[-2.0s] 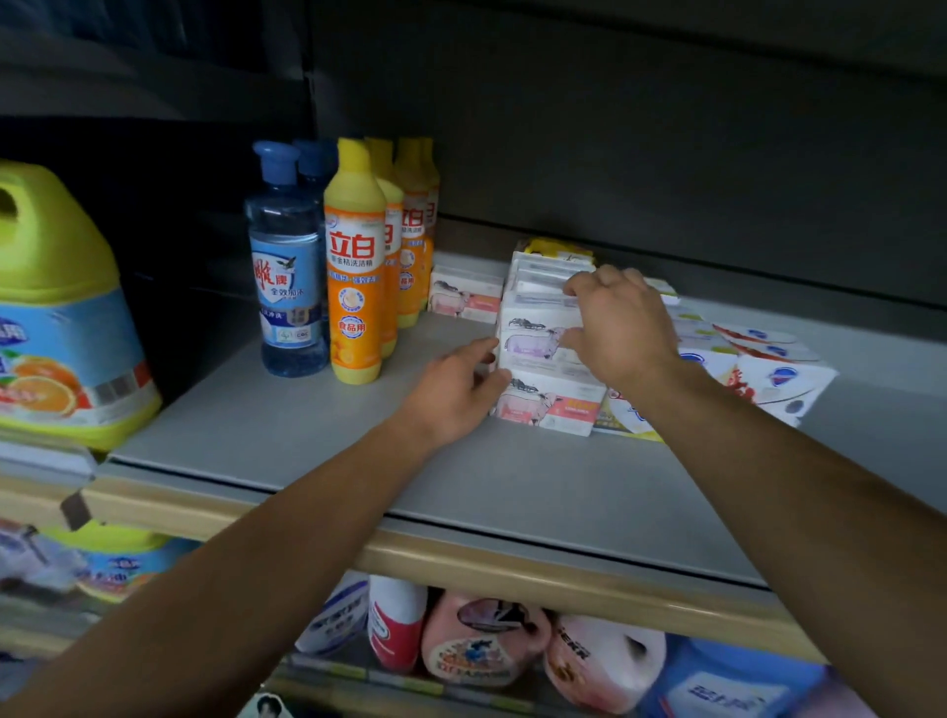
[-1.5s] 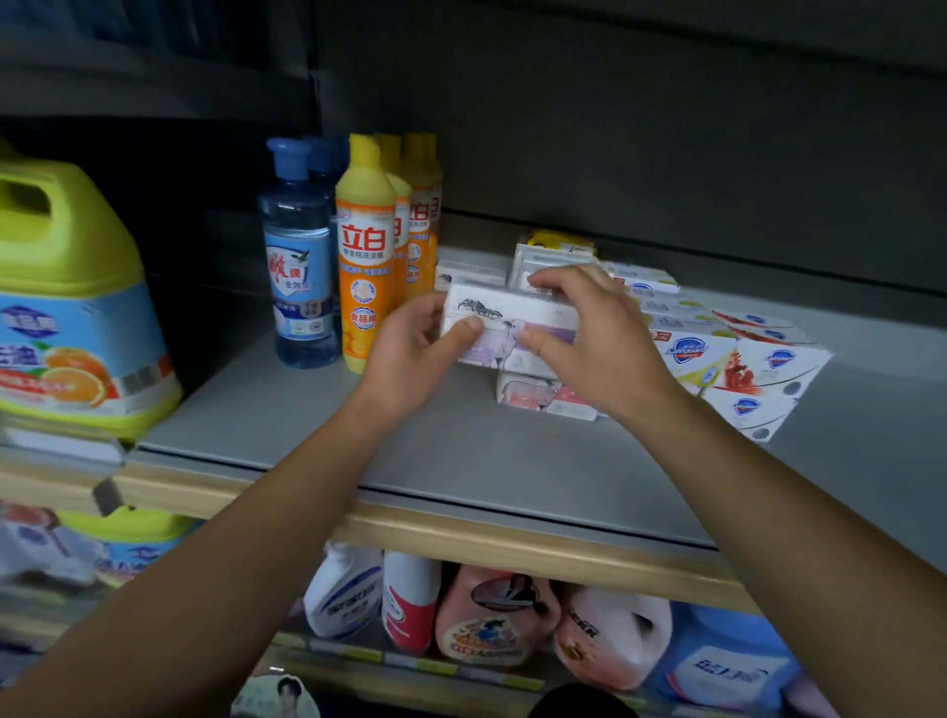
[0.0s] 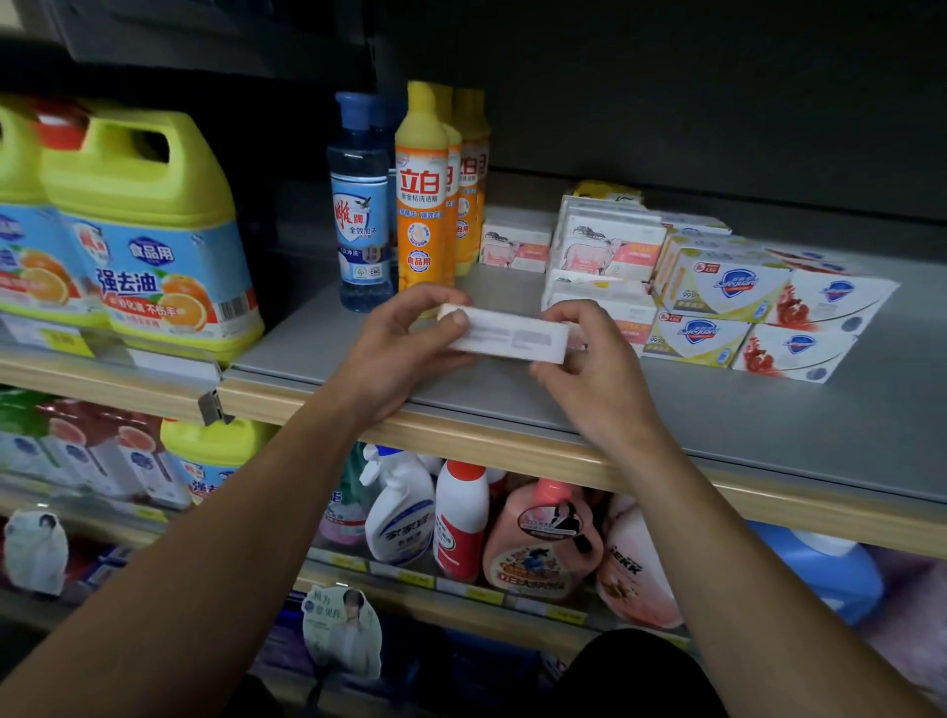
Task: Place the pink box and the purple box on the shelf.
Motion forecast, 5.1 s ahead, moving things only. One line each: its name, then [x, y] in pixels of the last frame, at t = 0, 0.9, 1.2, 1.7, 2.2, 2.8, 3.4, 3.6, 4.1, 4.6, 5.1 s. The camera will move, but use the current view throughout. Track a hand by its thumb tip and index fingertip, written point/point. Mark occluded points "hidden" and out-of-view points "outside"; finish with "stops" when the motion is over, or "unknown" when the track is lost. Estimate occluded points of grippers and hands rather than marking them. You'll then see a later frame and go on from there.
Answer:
white and purple soap box: [505, 335] [506, 347] [510, 259] [517, 250] [519, 267] [530, 255] [512, 249] stops
white and pink soap box: [610, 314] [610, 314] [610, 314] [610, 314] [610, 314] [610, 314] [572, 322] [542, 322] [514, 318] [536, 321] [538, 305]
left hand: [466, 325]/[472, 311] [516, 336]/[516, 290] [519, 244]/[515, 206] [523, 234]/[523, 209] [514, 244]/[525, 229] [540, 237]/[532, 214] [509, 333]/[506, 307] [522, 341]/[515, 294] [472, 276]/[484, 294] [495, 290]/[501, 301] [496, 304]/[502, 276]
right hand: [531, 369]/[541, 323] [584, 249]/[582, 231] [591, 231]/[595, 195] [608, 230]/[590, 198] [604, 229]/[592, 194] [608, 229]/[590, 196] [581, 334]/[573, 279] [551, 341]/[540, 289] [535, 351]/[546, 297] [566, 332]/[560, 293] [552, 342]/[565, 299]

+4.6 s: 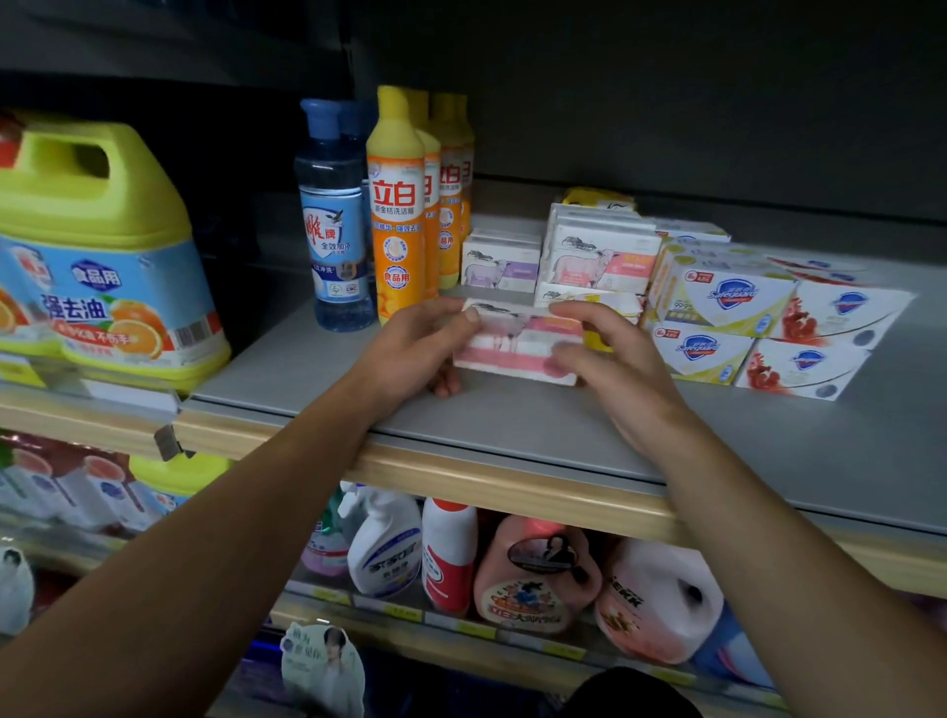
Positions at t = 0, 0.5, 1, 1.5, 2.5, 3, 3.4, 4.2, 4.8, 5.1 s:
white and pink soap box: [518, 343] [519, 326] [504, 356] [514, 367] [509, 274] [512, 275] [493, 269] stops
yellow and white soap packet: [595, 303] [595, 303] [595, 303] [595, 303] [595, 303] [595, 303] [562, 311] [521, 309] [529, 281] [529, 298]
left hand: [474, 309]/[482, 320] [474, 325]/[483, 294] [475, 321]/[472, 305] [537, 370]/[529, 310] [513, 270]/[517, 242] [516, 267]/[522, 235] [518, 324]/[512, 303] [525, 340]/[516, 298] [506, 308]/[496, 269] [502, 297]/[501, 309]
right hand: [552, 354]/[546, 311] [538, 363]/[551, 317] [532, 356]/[543, 316] [592, 228]/[593, 201] [557, 258]/[573, 223] [561, 263]/[573, 217] [564, 314]/[563, 279] [526, 332]/[532, 284] [543, 308]/[556, 261] [539, 294]/[559, 261]

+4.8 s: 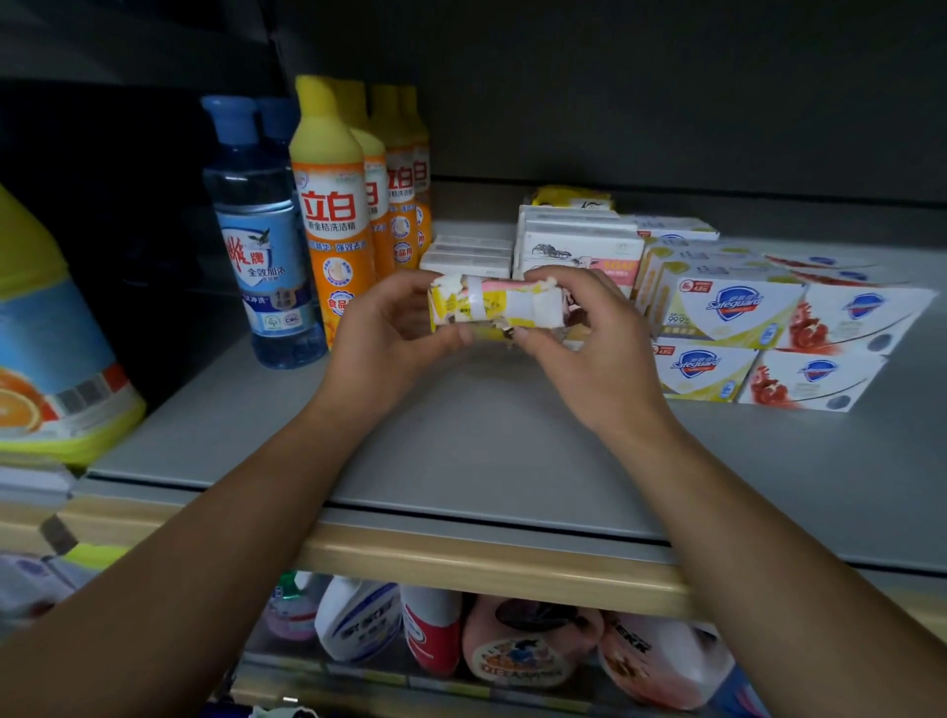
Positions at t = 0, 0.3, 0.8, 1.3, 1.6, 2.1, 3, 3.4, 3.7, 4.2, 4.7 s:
yellow and white soap packet: [497, 303] [500, 325] [913, 416] outside outside outside hidden hidden hidden hidden hidden
white and pink soap box: [579, 259] [579, 259] [579, 259] [579, 259] [579, 259] [579, 259] [549, 265] [550, 264] [550, 264] [441, 333] [370, 384]
left hand: [473, 335]/[458, 288] [468, 320]/[468, 334] [766, 434]/[746, 420] [872, 514]/[823, 450] [872, 514]/[824, 448] [868, 515]/[816, 464] [401, 418]/[378, 431] [407, 421]/[388, 424] [408, 423]/[397, 399] [406, 401]/[396, 360] [328, 355]/[351, 367]
right hand: [517, 331]/[528, 275] [511, 317]/[533, 274] [909, 407]/[929, 385] outside outside outside [540, 279]/[557, 218] [538, 285]/[561, 220] [553, 290]/[565, 215] [428, 360]/[442, 268] [408, 438]/[413, 327]

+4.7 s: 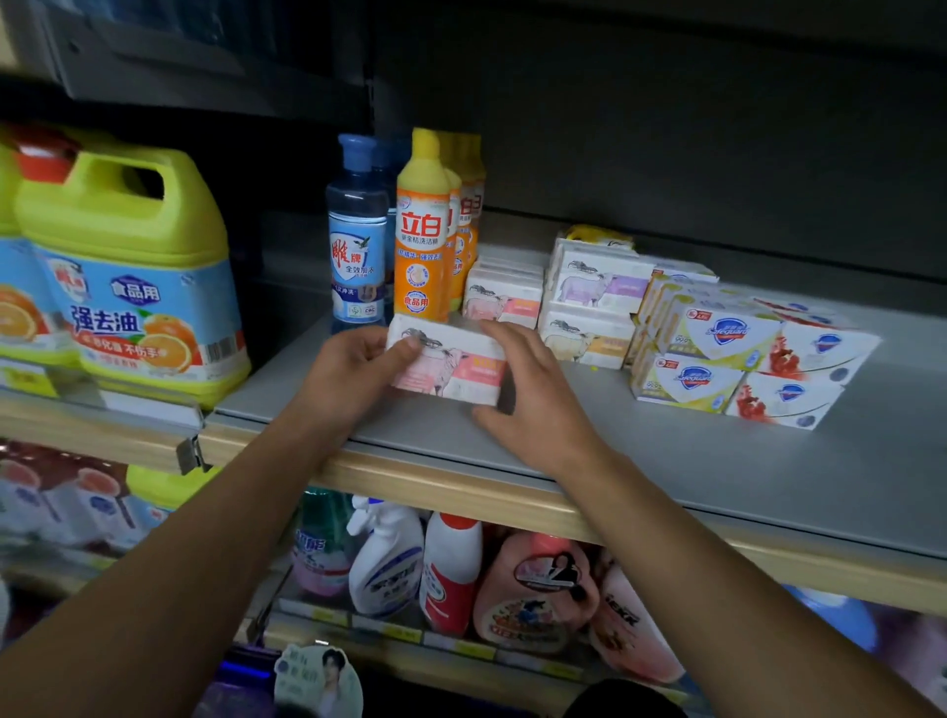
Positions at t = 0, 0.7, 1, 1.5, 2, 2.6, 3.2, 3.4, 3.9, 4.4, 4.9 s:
white and pink soap box: [447, 363] [475, 371] [469, 369] [470, 366] [469, 381] [494, 367] [510, 309] [510, 310] [504, 303] stops
white and orange soap box: [586, 339] [586, 339] [586, 339] [586, 339] [586, 339] [586, 339] [586, 339] [586, 339] [586, 339] [550, 332] [497, 348]
left hand: [418, 337]/[427, 350] [437, 340]/[439, 371] [429, 336]/[439, 327] [432, 360]/[436, 336] [447, 359]/[437, 329] [487, 376]/[500, 330] [508, 312]/[521, 278] [515, 315]/[522, 279] [491, 387]/[480, 369] [479, 373]/[475, 366] [477, 351]/[472, 323]
right hand: [466, 410]/[479, 324] [521, 342]/[502, 373] [494, 402]/[506, 319] [495, 395]/[488, 350] [546, 328]/[551, 309] [555, 345]/[574, 309] [561, 336]/[573, 305] [560, 337]/[573, 306] [557, 359]/[576, 305] [563, 342]/[561, 303] [508, 385]/[518, 307]

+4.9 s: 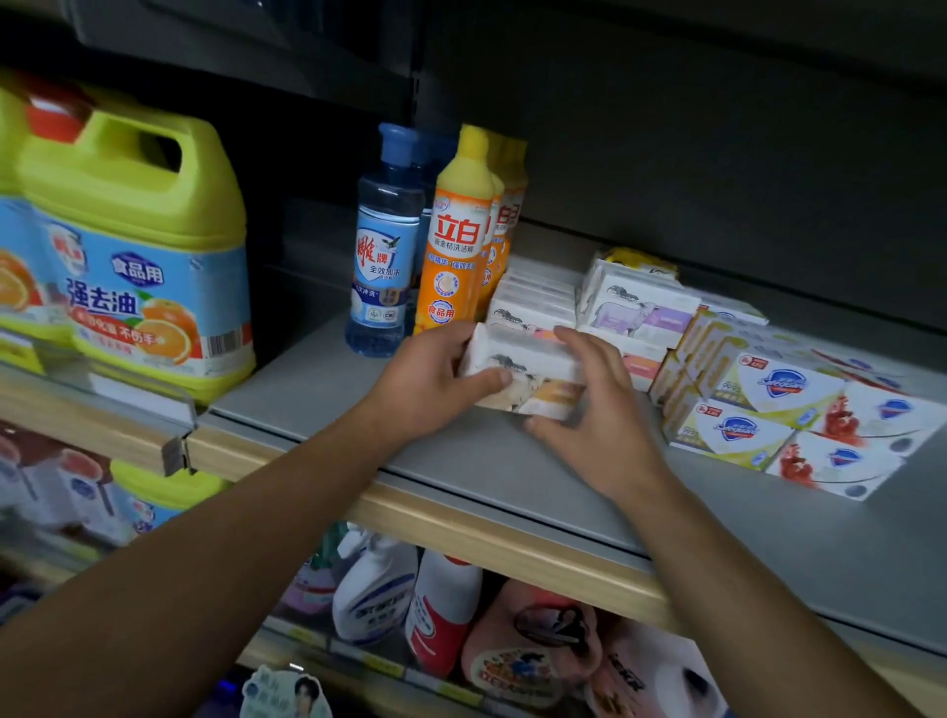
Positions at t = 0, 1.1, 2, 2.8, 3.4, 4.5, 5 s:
white and orange soap box: [524, 373] [528, 380] [532, 395] [542, 342] [543, 344] [525, 330] [525, 330]
white and purple soap box: [641, 311] [641, 311] [641, 311] [641, 311] [641, 311] [616, 301] [553, 377]
left hand: [503, 375]/[499, 342] [489, 377]/[499, 321] [515, 385]/[510, 336] [546, 345]/[554, 306] [556, 350]/[560, 308] [523, 407]/[512, 403] [529, 394]/[540, 354]
right hand: [532, 416]/[552, 331] [551, 391]/[565, 352] [566, 379]/[580, 346] [728, 360]/[750, 335] [728, 358]/[752, 332] [618, 317]/[641, 268] [551, 395]/[555, 332]

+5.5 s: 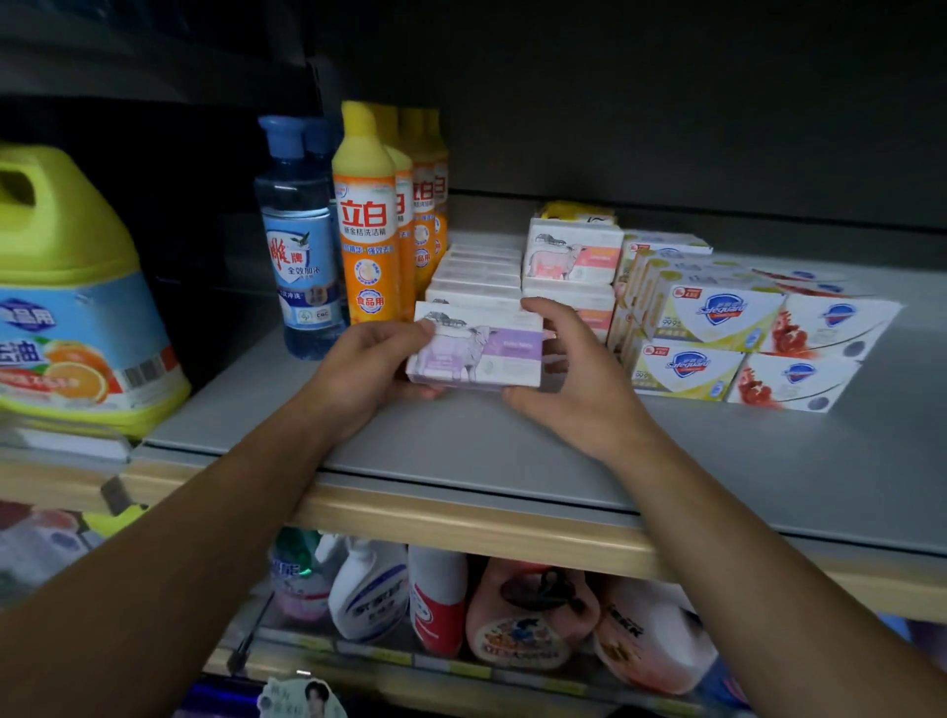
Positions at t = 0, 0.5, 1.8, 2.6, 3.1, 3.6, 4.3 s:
white and purple soap box: [476, 346] [493, 358] [495, 375] [455, 330] [455, 328] [453, 325] [508, 314]
left hand: [433, 327]/[454, 350] [438, 319]/[450, 353] [443, 378]/[438, 341] [422, 409]/[417, 379] [419, 410]/[415, 381] [416, 408]/[415, 382] [532, 328]/[529, 297]
right hand: [500, 390]/[518, 305] [529, 329]/[520, 368] [510, 375]/[514, 327] [463, 322]/[469, 285] [471, 324]/[472, 287] [461, 318]/[472, 281] [670, 295]/[689, 270]

